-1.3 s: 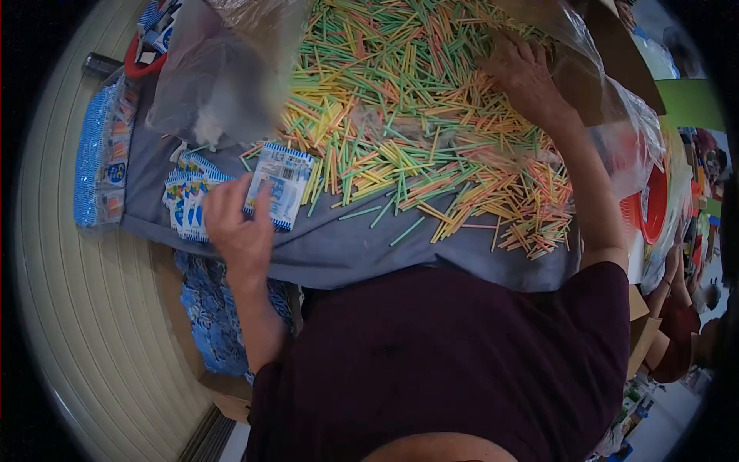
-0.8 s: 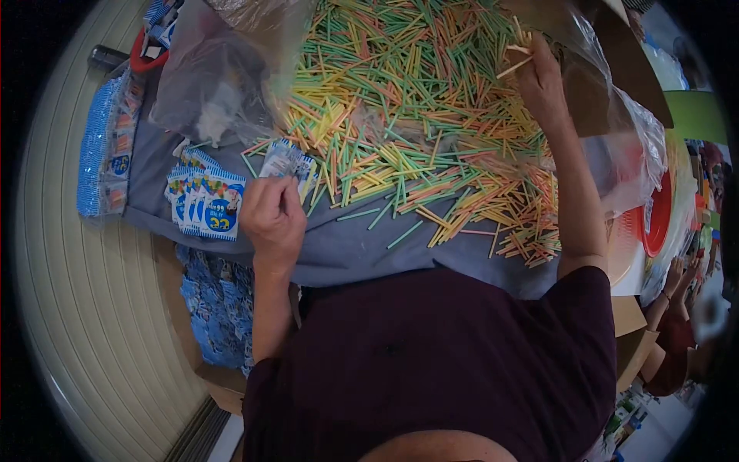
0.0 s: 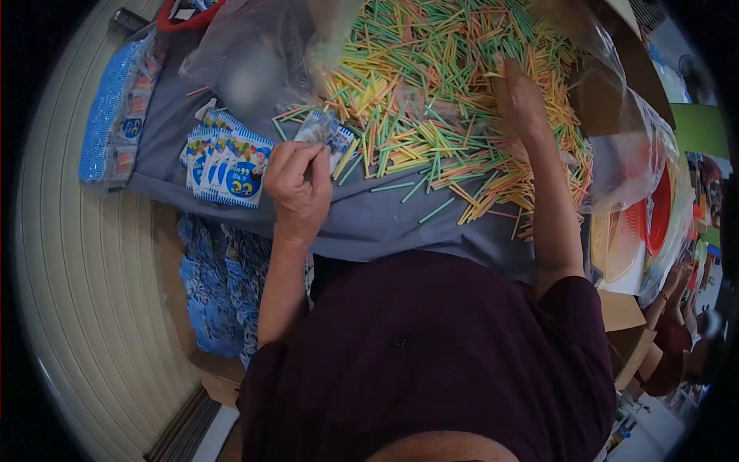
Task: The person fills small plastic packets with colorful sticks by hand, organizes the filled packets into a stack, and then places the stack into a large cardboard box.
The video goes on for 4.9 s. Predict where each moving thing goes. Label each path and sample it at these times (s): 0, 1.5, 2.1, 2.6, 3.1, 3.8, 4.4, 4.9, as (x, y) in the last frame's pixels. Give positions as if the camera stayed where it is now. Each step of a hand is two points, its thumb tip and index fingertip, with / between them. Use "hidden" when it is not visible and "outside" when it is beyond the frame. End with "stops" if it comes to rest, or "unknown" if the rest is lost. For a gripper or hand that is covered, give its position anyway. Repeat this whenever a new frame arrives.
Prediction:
small blue and white plastic packet: (316, 139) (332, 124) (443, 97) (453, 83) (469, 65) (475, 38) (327, 114) (246, 167)
bunch of colorful sticks: (502, 76) (498, 59) (531, 52) (539, 55) (521, 41) hidden hidden hidden
left hand: (321, 152)/(320, 145) (327, 141)/(321, 135) (433, 115)/(425, 108) (451, 97)/(445, 88) (461, 78)/(460, 70) (466, 44)/(466, 34) (339, 124)/(335, 103) (249, 173)/(227, 150)
right hand: (495, 75)/(500, 70) (509, 43)/(493, 44) (541, 37)/(533, 45) (542, 16)/(497, 14) (513, 20)/(450, 28) outside (487, 91)/(474, 50) (484, 104)/(471, 82)

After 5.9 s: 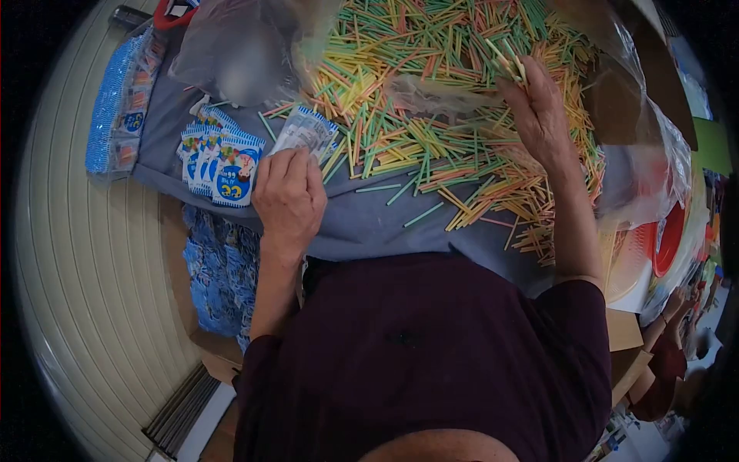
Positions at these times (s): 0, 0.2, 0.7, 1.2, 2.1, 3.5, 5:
small blue and white plastic packet: (300, 139) (300, 140) (290, 135) (330, 124) (454, 14) (223, 180) (223, 180)
small blue and white plastic packet: hidden hidden hidden hidden (286, 139) (300, 137) (304, 138)
bunch of colorful sticks: (510, 64) (539, 53) (501, 55) (509, 56) hidden hidden hidden
left hand: (308, 160)/(307, 152) (296, 151)/(296, 145) (295, 156)/(295, 147) (321, 149)/(315, 140) (443, 41)/(448, 27) (308, 160)/(308, 155) (302, 167)/(301, 158)
right hand: (503, 78)/(503, 62) (506, 57)/(499, 50) (458, 59)/(452, 36) (537, 23)/(451, 5) outside (433, 56)/(401, 29) (431, 55)/(433, 43)

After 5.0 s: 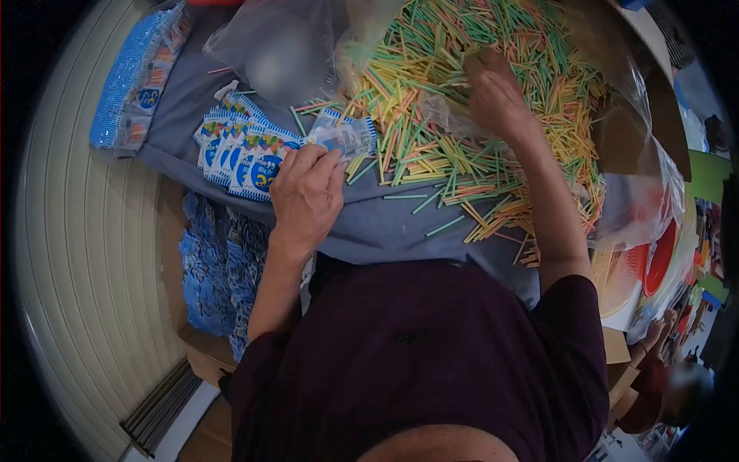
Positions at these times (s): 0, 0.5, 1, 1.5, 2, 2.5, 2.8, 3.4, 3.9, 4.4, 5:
small blue and white plastic packet: (341, 139) (356, 145) (434, 105) (503, 85) (500, 81) (452, 111) (259, 160) (283, 162) stops
small blue and white plastic packet: hidden hidden hidden (326, 148) (326, 148) (326, 148) (326, 148) (338, 139) (330, 135) (337, 134) (351, 138)
bunch of colorful sticks: (473, 66) (529, 56) (545, 65) (545, 66) hidden hidden hidden hidden hidden hidden hidden
bunch of colorful sticks: hidden hidden hidden hidden hidden hidden hidden hidden hidden (500, 49) (527, 82)
left hand: (336, 167)/(337, 157) (339, 164)/(336, 157) (396, 121)/(393, 108) (476, 97)/(475, 83) (495, 102)/(492, 76) (446, 118)/(435, 94) (283, 159)/(265, 150) (350, 161)/(339, 134) (341, 154)/(343, 147) stops
right hand: (466, 77)/(470, 66) (507, 48)/(502, 55) (555, 37)/(520, 41) (517, 50)/(475, 48) (505, 29)/(455, 42) (511, 48)/(492, 27) (500, 109)/(497, 85) (505, 81)/(468, 58) (507, 90)/(490, 76) (487, 61)/(486, 59) (539, 54)/(487, 65)

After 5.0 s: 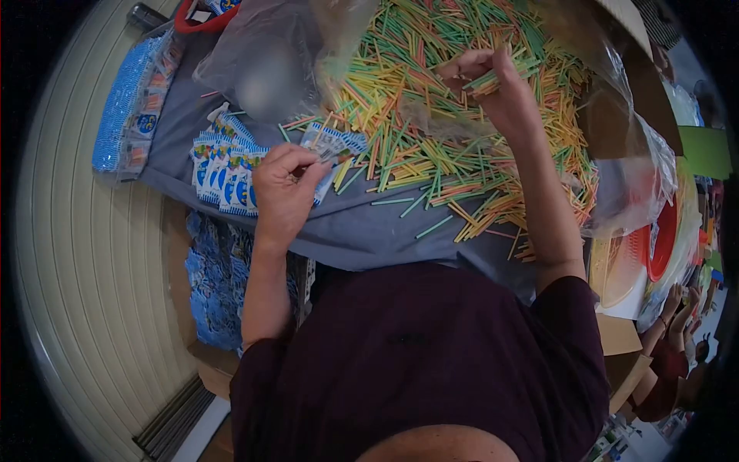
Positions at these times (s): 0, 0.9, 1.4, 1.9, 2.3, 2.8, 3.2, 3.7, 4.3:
small blue and white plastic packet: (334, 149) (473, 70) (273, 190) (260, 173) (257, 188) stops
small blue and white plastic packet: hidden (317, 162) (317, 162) (317, 162) (320, 148) (323, 148) (317, 150) (324, 150) (349, 142)
bunch of colorful sticks: hidden hidden hidden hidden hidden (438, 62) (465, 65) (488, 55) (489, 51)
left hand: (327, 163)/(322, 159) (455, 83)/(460, 68) (300, 194)/(294, 179) (280, 176)/(259, 151) (329, 175)/(329, 172) (319, 162)/(321, 152) (312, 176)/(313, 166) (317, 176)/(318, 167) (332, 164)/(329, 158)
right hand: (505, 45)/(455, 64) (494, 27)/(439, 18) (449, 78)/(441, 40) (424, 87)/(424, 75) (451, 81)/(447, 71) (448, 75)/(442, 60) (468, 79)/(470, 74) (473, 68)/(467, 72) (465, 47)/(452, 58)

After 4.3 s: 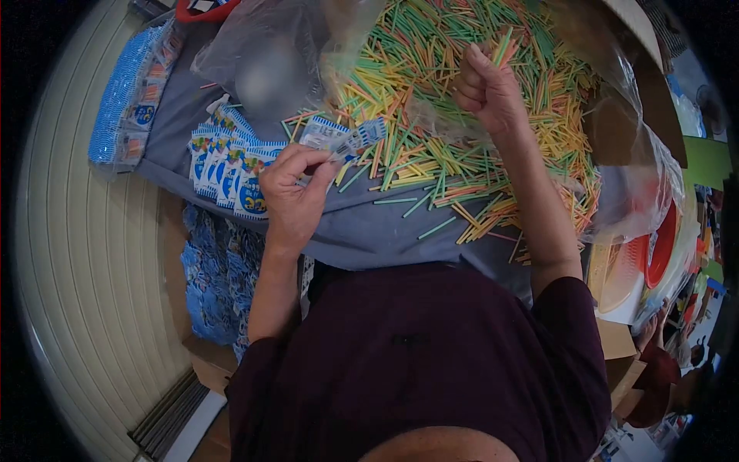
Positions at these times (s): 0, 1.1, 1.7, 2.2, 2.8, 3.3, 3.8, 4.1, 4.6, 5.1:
small blue and white plastic packet: (354, 140) (456, 89) (461, 74) (471, 53) (444, 70) (442, 80) (438, 82) (430, 88) (401, 100) (398, 127)
bunch of colorful sticks: (501, 53) (538, 60) (529, 51) (525, 40) (483, 47) hidden hidden hidden hidden hidden
left hand: (336, 162)/(333, 156) (449, 108)/(444, 98) (449, 98)/(444, 86) (467, 72)/(465, 53) (448, 86)/(444, 72) (447, 92)/(444, 74) (444, 98)/(445, 79) (444, 98)/(446, 84) (414, 124)/(412, 103) (400, 141)/(391, 125)
right hand: (477, 47)/(463, 58) (538, 26)/(495, 36) (499, 26)/(447, 36) (484, 7)/(441, 26) (469, 24)/(447, 2) (475, 69)/(430, 21) (473, 67)/(456, 33) (431, 108)/(418, 48) (453, 108)/(440, 94) (466, 102)/(459, 89)

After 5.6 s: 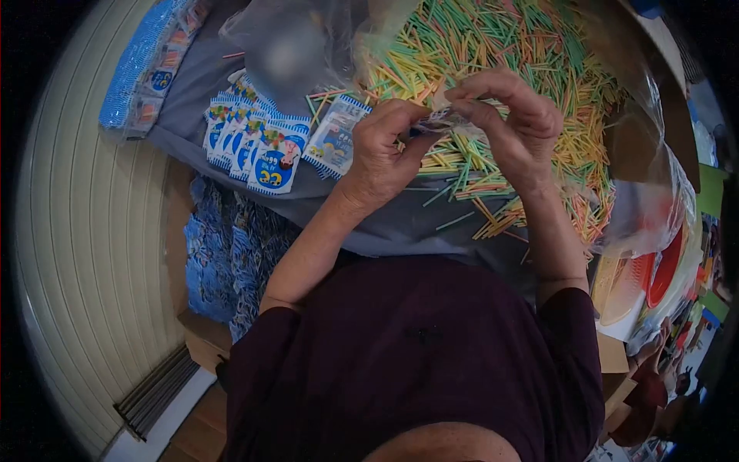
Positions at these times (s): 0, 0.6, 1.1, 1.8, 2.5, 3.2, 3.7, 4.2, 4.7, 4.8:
small blue and white plastic packet: (439, 117) (432, 120) (380, 164) (279, 146) (273, 149) stops
small blue and white plastic packet: (337, 135) (337, 135) (337, 135) (337, 135) (352, 126) (348, 123) (344, 121) (342, 121) (345, 125) (347, 127)
bunch of colorful sticks: hidden hidden hidden hidden hidden (549, 72) (527, 71) (558, 83) (526, 77) (534, 76)
left hand: (433, 136)/(431, 114) (436, 149)/(430, 137) (379, 186)/(378, 168) (280, 150)/(267, 131) (359, 145)/(347, 118) (351, 142)/(350, 132) (351, 148)/(354, 136) (342, 146)/(346, 139) (340, 152)/(342, 144) (339, 150)/(341, 142)
right hand: (453, 106)/(449, 87) (442, 132)/(444, 96) (389, 175)/(399, 145) (421, 156)/(428, 149) (536, 88)/(519, 77) (557, 84)/(556, 58) (522, 88)/(525, 78) (546, 80)/(543, 79) (521, 83)/(530, 78) (532, 78)/(538, 74)

